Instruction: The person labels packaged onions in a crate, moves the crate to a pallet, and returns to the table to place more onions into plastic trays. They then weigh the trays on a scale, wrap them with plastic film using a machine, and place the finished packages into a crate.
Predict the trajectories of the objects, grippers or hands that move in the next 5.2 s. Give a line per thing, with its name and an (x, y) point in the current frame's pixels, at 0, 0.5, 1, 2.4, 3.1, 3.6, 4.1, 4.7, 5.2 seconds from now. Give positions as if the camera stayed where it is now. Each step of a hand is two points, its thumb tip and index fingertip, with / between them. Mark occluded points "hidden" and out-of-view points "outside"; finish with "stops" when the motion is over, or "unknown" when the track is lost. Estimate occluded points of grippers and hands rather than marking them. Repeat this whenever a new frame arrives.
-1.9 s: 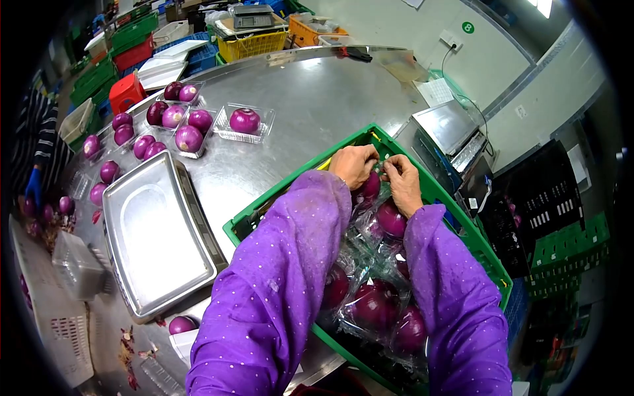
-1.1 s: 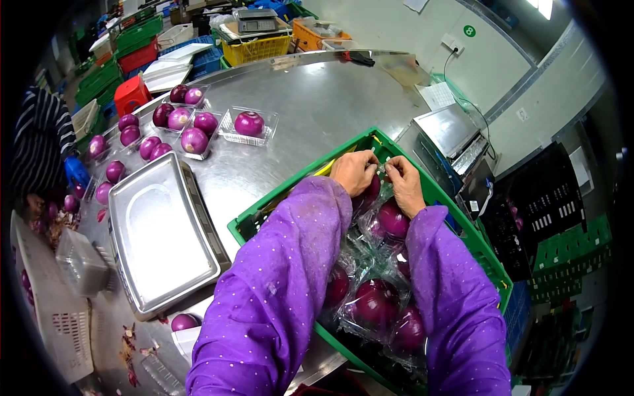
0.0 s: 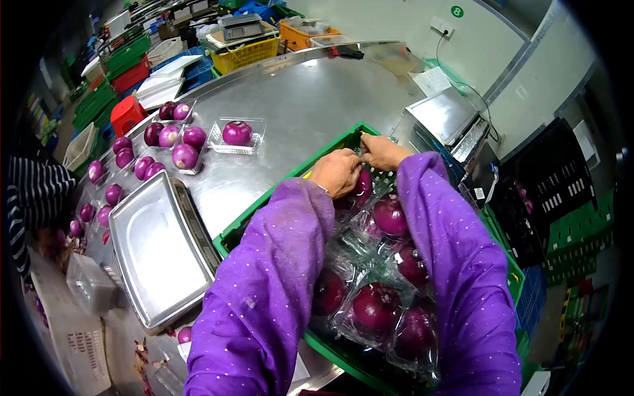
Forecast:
sheet of small green stickers: (185, 354) (185, 354) (256, 361) outside outside outside outside outside outside
left hand: (356, 168)/(358, 165) (334, 163)/(338, 148) (250, 342)/(242, 324) outside outside unknown
right hand: (365, 155)/(365, 149) (412, 173)/(403, 164) (410, 300)/(400, 285) outside outside outside outside outside outside

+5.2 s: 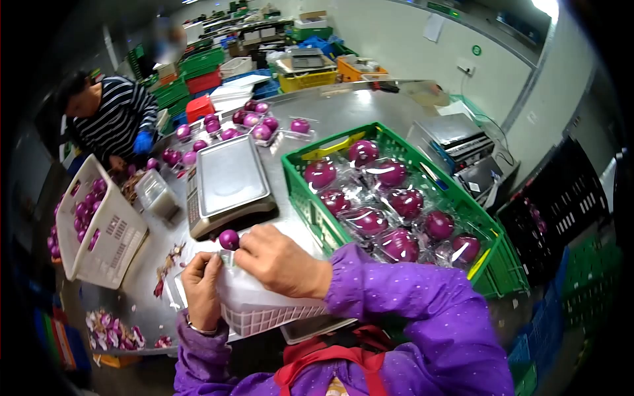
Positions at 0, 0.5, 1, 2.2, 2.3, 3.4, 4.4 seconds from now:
sheet of small green stickers: (266, 299) (275, 303) (289, 299) (289, 277) (281, 273) (284, 266) (218, 274)
left hand: (217, 257)/(222, 261) (205, 267)/(207, 271) (224, 259)/(224, 263) (260, 245)/(262, 247) (258, 244)/(258, 247) (234, 251)/(236, 256) (203, 263)/(199, 257)
right hand: (249, 266)/(246, 258) (444, 207)/(442, 207) (458, 209)/(459, 210) (357, 233)/(350, 218) (306, 258)/(297, 243) (329, 155)/(330, 156) (239, 260)/(244, 248)

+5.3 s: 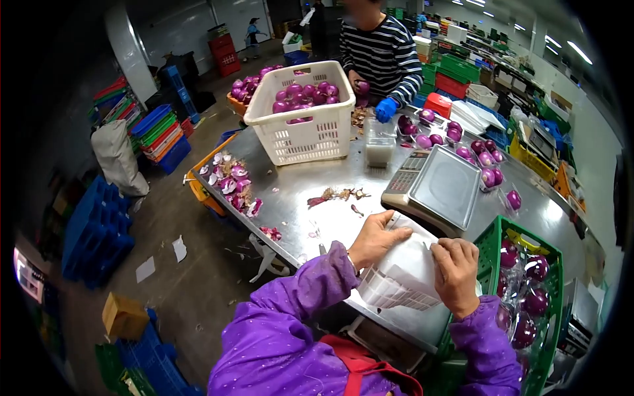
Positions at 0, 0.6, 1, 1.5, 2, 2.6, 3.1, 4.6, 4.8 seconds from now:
sheet of small green stickers: (404, 267) (409, 268) (405, 273) (396, 275) (409, 296) (448, 282) (458, 290) (459, 347) (459, 347)
left hand: (410, 231)/(410, 224) (389, 229)/(389, 221) (385, 235)/(384, 228) (380, 236)/(378, 231) (394, 235)/(393, 224) (442, 260)/(469, 224) (458, 276)/(461, 270) (486, 345)/(510, 343) (484, 365)/(501, 352)
right hand: (441, 257)/(438, 247) (533, 305)/(535, 303) (517, 286)/(517, 287) (521, 309)/(522, 308) (518, 318)/(519, 315) (469, 306)/(478, 300) (475, 291)/(478, 279) (518, 355)/(517, 355) (520, 355)/(519, 355)

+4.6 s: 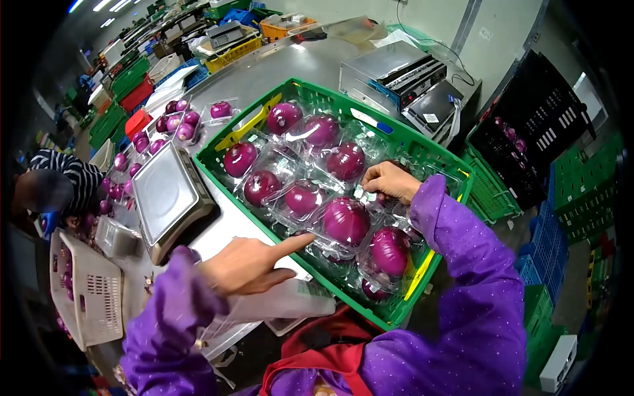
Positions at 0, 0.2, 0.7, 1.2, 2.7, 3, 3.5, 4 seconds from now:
sheet of small green stickers: (267, 305) (267, 305) (267, 305) (267, 305) (213, 328) (206, 322) (216, 301) (212, 295)
left hand: (284, 276)/(307, 234) (328, 269)/(332, 228) (336, 282)/(318, 253) (336, 279)/(311, 255) (181, 301)/(178, 272) (164, 307)/(158, 288) (181, 304)/(176, 292) (188, 283)/(183, 269)
right hand: (365, 188)/(365, 188) (367, 185)/(367, 185) (364, 194)/(363, 192) (391, 210)/(385, 207) (400, 139)/(399, 143) (366, 122)/(362, 123) (317, 75)/(308, 80) (336, 92)/(332, 103)

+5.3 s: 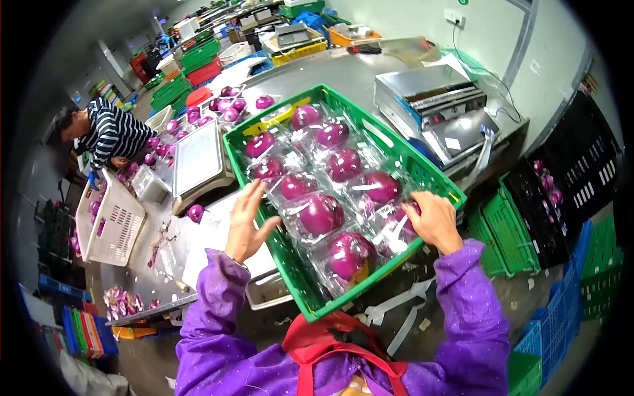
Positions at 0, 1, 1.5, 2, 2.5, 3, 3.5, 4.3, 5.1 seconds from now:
green crate of packaged red onions: (332, 193) (347, 188) (361, 242) (440, 344) outside outside outside hidden hidden
left hand: (276, 219)/(264, 185) (318, 163)/(315, 159) (343, 178)/(340, 176) (458, 287)/(453, 282) (525, 351)/(525, 344) (548, 359)/(548, 356) unknown
right hand: (408, 208)/(415, 198) (401, 246)/(395, 253) (449, 325)/(442, 326) outside unknown

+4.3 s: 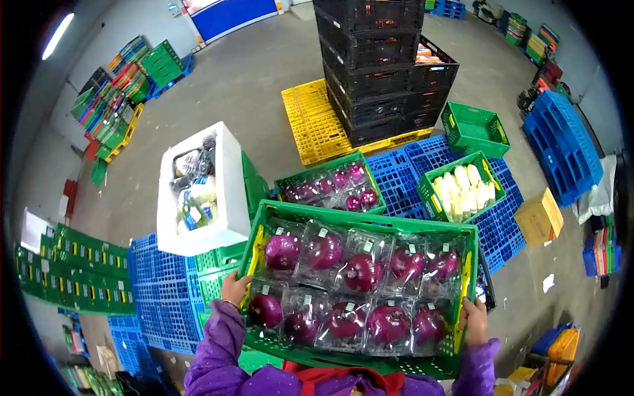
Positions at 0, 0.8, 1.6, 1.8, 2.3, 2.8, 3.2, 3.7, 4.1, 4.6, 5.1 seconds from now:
green crate of packaged red onions: (355, 287) (328, 188) (327, 190) (330, 188) (329, 188) (334, 186) (337, 186) (337, 186) (337, 186) hidden hidden
left hand: (248, 277)/(242, 275) (253, 214)/(253, 218) (249, 215)/(249, 217) (256, 210)/(256, 211) (260, 206)/(260, 212) (276, 204)/(269, 208) (328, 216)/(327, 217) (309, 214)/(308, 214) (355, 253)/(354, 252) (408, 373)/(405, 370) outside
right hand: (467, 298)/(465, 303) (384, 159)/(388, 163) (371, 162)/(374, 164) (375, 162)/(377, 164) (370, 163)/(375, 166) (371, 163)/(375, 166) (408, 211)/(409, 215) (332, 335)/(330, 336) (324, 388)/(321, 385) outside outside

